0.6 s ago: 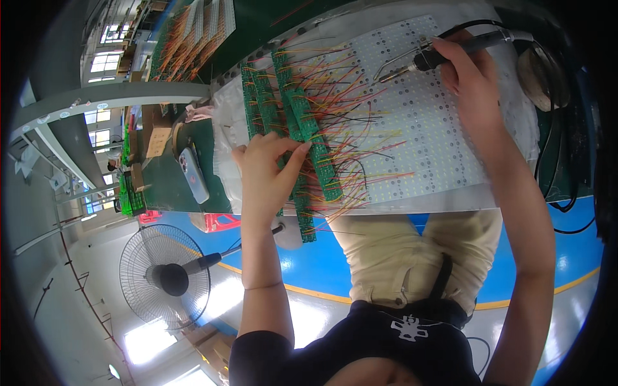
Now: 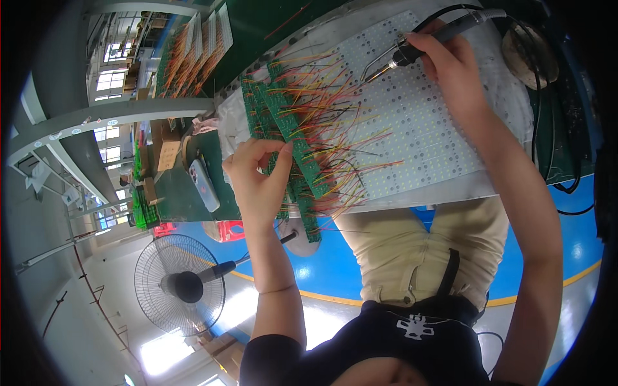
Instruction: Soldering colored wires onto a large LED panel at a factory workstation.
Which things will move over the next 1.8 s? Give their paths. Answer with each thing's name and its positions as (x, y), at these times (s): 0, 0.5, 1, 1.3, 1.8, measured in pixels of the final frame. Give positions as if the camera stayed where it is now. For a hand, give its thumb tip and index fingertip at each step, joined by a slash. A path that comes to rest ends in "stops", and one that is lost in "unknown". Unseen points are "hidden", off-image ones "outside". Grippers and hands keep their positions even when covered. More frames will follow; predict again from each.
left hand: (290, 149)/(284, 153) (288, 133)/(283, 135) (286, 162)/(282, 164) (290, 140)/(281, 136) (295, 138)/(289, 133)

